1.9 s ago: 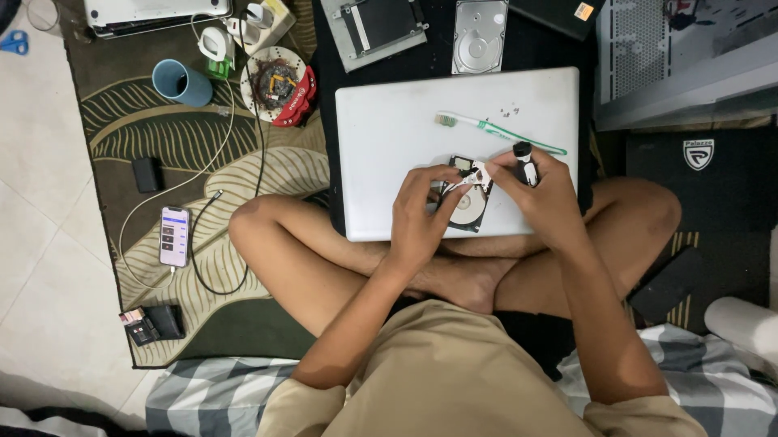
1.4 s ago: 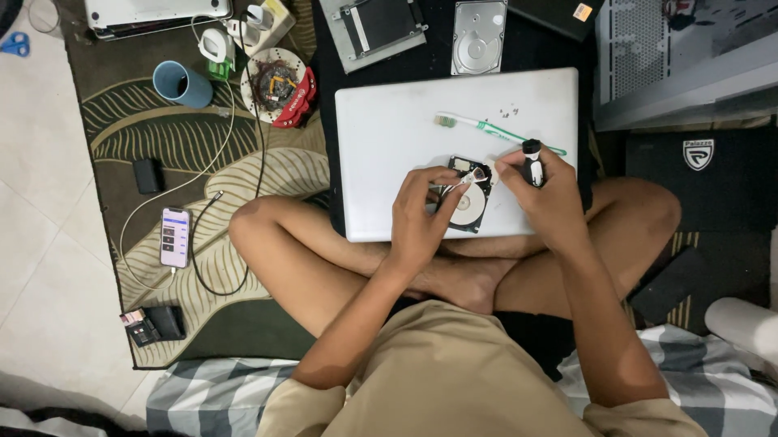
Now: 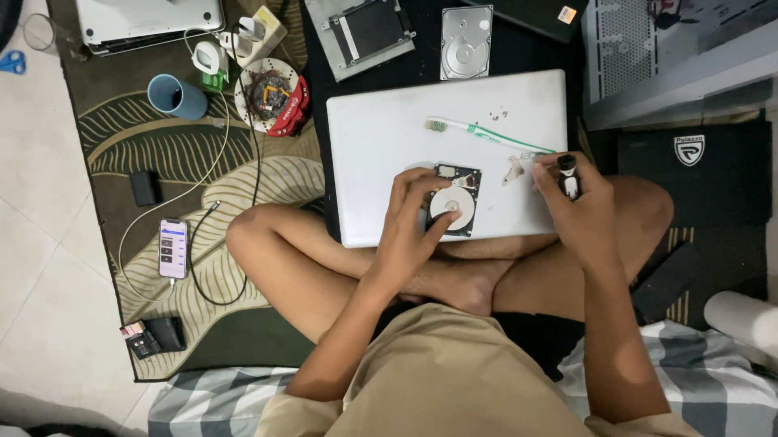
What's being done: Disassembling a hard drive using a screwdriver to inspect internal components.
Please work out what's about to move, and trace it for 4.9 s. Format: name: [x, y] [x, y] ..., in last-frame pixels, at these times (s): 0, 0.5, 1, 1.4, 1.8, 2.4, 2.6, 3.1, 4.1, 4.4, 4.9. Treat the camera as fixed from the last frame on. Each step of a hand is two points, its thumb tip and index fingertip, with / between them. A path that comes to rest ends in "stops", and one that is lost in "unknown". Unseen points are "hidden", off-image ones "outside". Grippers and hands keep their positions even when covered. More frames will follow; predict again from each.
open hard drive: [453, 202] [444, 205] [442, 208] [432, 200] stops
black and white screwdriver: [569, 177] [526, 180] [549, 188] [537, 163] [511, 165] [504, 169] [505, 173] [476, 177] [477, 160] stops
left hand: [457, 213]/[449, 185] [445, 223]/[436, 174] [451, 219]/[433, 166] [455, 230]/[429, 159] [445, 224]/[429, 165] stops
right hand: [536, 170]/[536, 165] [511, 192]/[515, 170] [548, 188]/[554, 169] [524, 167]/[541, 149] [494, 173]/[548, 146] [488, 178]/[542, 151] [493, 182]/[540, 163] [455, 182]/[477, 173] [464, 177]/[487, 137] [467, 177]/[481, 137] [462, 175]/[475, 139]

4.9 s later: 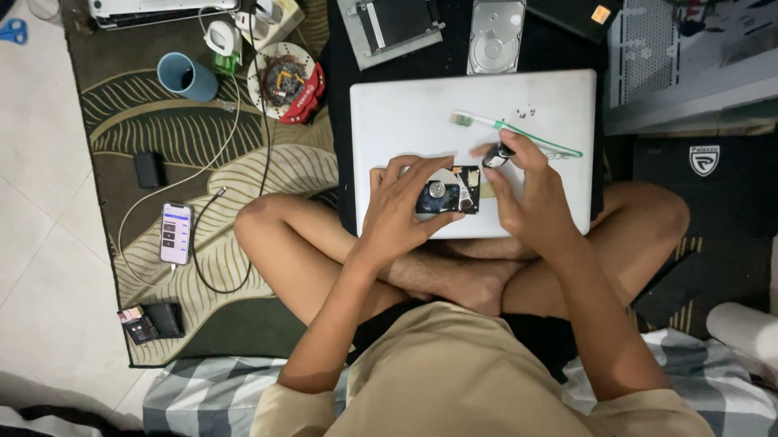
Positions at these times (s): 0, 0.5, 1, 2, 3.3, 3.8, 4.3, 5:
black and white screwdriver: [496, 155] [496, 157] [494, 156] [595, 160] [601, 162] [573, 162] [524, 163] [497, 195]
left hand: [459, 220]/[452, 159] [459, 221]/[453, 159] [459, 218]/[453, 159] [539, 200]/[533, 195] [508, 107]/[522, 99] [461, 216]/[444, 154] [461, 217]/[448, 161] [459, 217]/[446, 162]
right hand: [484, 170]/[501, 134] [472, 180]/[500, 130] [480, 174]/[507, 128] [572, 175]/[652, 127] [566, 178]/[659, 136] [538, 173]/[624, 138] [497, 177]/[559, 140] [470, 194]/[500, 171]

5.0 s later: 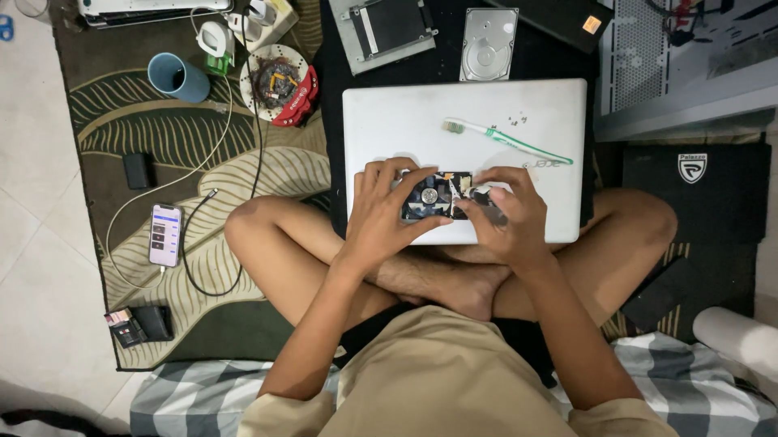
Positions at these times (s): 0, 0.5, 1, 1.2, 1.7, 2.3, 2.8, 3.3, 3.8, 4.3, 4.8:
black and white screwdriver: [487, 204] [482, 209] [486, 202] [491, 195] [488, 206] [487, 192] [493, 192] [535, 168] [548, 164] [590, 168] [594, 167]
left hand: [450, 224]/[438, 170] [448, 226]/[439, 171] [451, 226]/[440, 170] [450, 226]/[441, 171] [450, 225]/[441, 171] [449, 224]/[439, 170] [449, 225]/[438, 171] [450, 228]/[439, 171] [481, 201]/[478, 188] [503, 134]/[499, 133] [510, 120]/[519, 111]
right hand: [461, 202]/[490, 180] [458, 207]/[481, 200] [467, 207]/[490, 191] [474, 200]/[504, 180] [469, 204]/[484, 177] [463, 199]/[487, 183] [474, 198]/[507, 171] [511, 180]/[583, 145] [522, 169]/[610, 137] [557, 171]/[645, 162] [561, 167]/[653, 152]

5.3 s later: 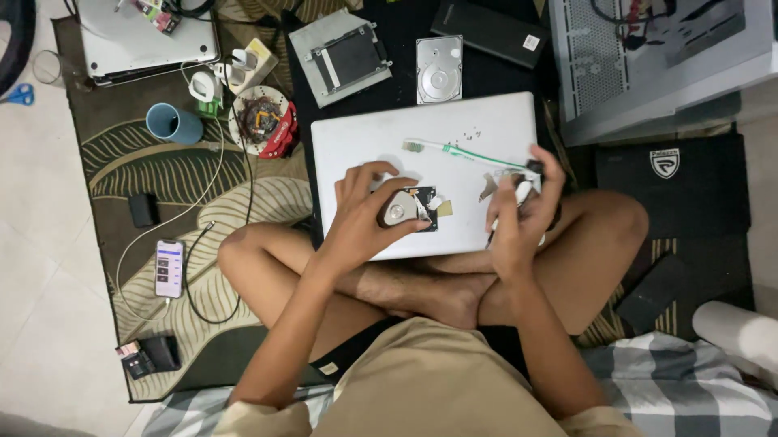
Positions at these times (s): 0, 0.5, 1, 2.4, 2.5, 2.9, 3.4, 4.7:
black and white screwdriver: [518, 197] [457, 200] [459, 207] [520, 233] [518, 239] [548, 214] [558, 196] [510, 184]
hard drive actuator arm with ribbon cable: [423, 211] [423, 211] [422, 209] [470, 233] [469, 238] [508, 207] [492, 194] [492, 194]
left hand: [428, 228]/[418, 183] [420, 236]/[404, 183] [412, 221]/[410, 190] [463, 238]/[466, 211] [459, 242]/[466, 213] [405, 222]/[402, 198] [406, 235]/[397, 183] [414, 236]/[396, 178]
right hand: [511, 179]/[540, 149] [439, 203]/[448, 196] [435, 207]/[442, 203] [479, 235]/[486, 219] [475, 244]/[484, 226] [513, 208]/[525, 195] [538, 205]/[550, 175] [488, 212]/[499, 169]

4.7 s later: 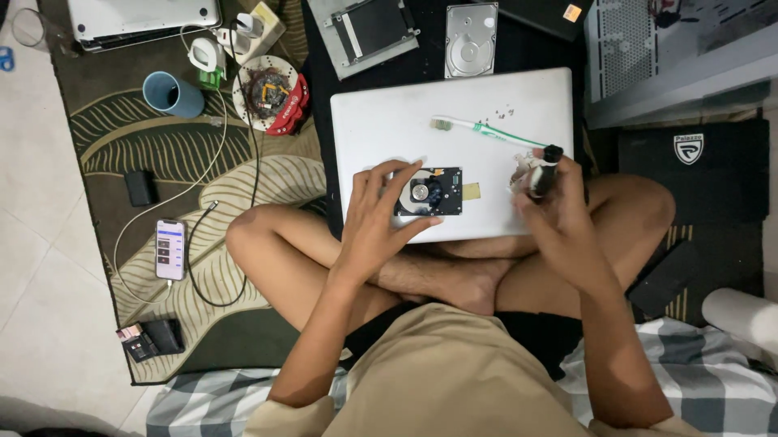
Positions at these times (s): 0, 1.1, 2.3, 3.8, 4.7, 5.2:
black and white screwdriver: [545, 171] [492, 166] [460, 179] [470, 175] stops
right hand: [518, 200]/[533, 154] [477, 182]/[524, 147] [444, 188]/[463, 167] [458, 185]/[481, 158] [446, 185]/[469, 164] [453, 186]/[486, 157]

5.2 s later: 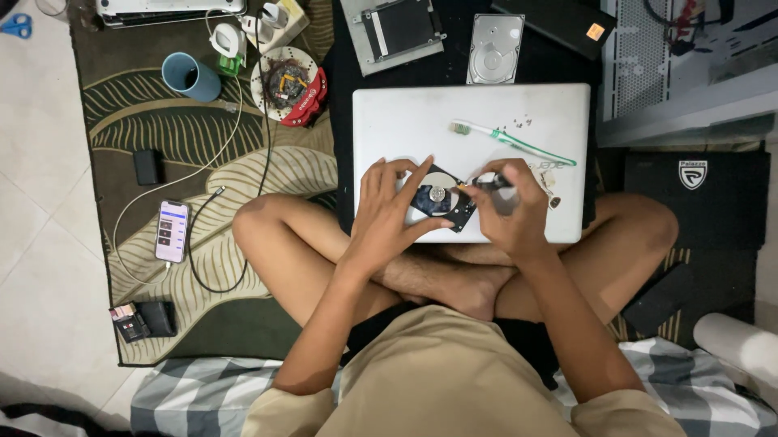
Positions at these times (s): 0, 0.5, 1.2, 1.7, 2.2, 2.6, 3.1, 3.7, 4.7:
open hard drive: [442, 197] [441, 197] [444, 196] [446, 201] [451, 202] [451, 202] [451, 202] [451, 202] [478, 218]
black and white screwdriver: [491, 182] [489, 178] [519, 169] [536, 172] [552, 174] [559, 175] [667, 252] [636, 268] [513, 246]
left hand: [452, 228]/[433, 157] [451, 227]/[432, 156] [452, 227]/[432, 156] [455, 198]/[458, 174] [467, 184]/[465, 182] [472, 183]/[466, 179] [515, 136]/[523, 125] [534, 138]/[549, 119] [481, 256]/[480, 193]
right hand: [470, 188]/[508, 162] [467, 186]/[488, 161] [490, 181]/[560, 149] [511, 177]/[589, 160] [527, 176]/[609, 166] [537, 175]/[624, 167] [629, 248]/[739, 258] [618, 265]/[687, 267] [489, 245]/[486, 233]

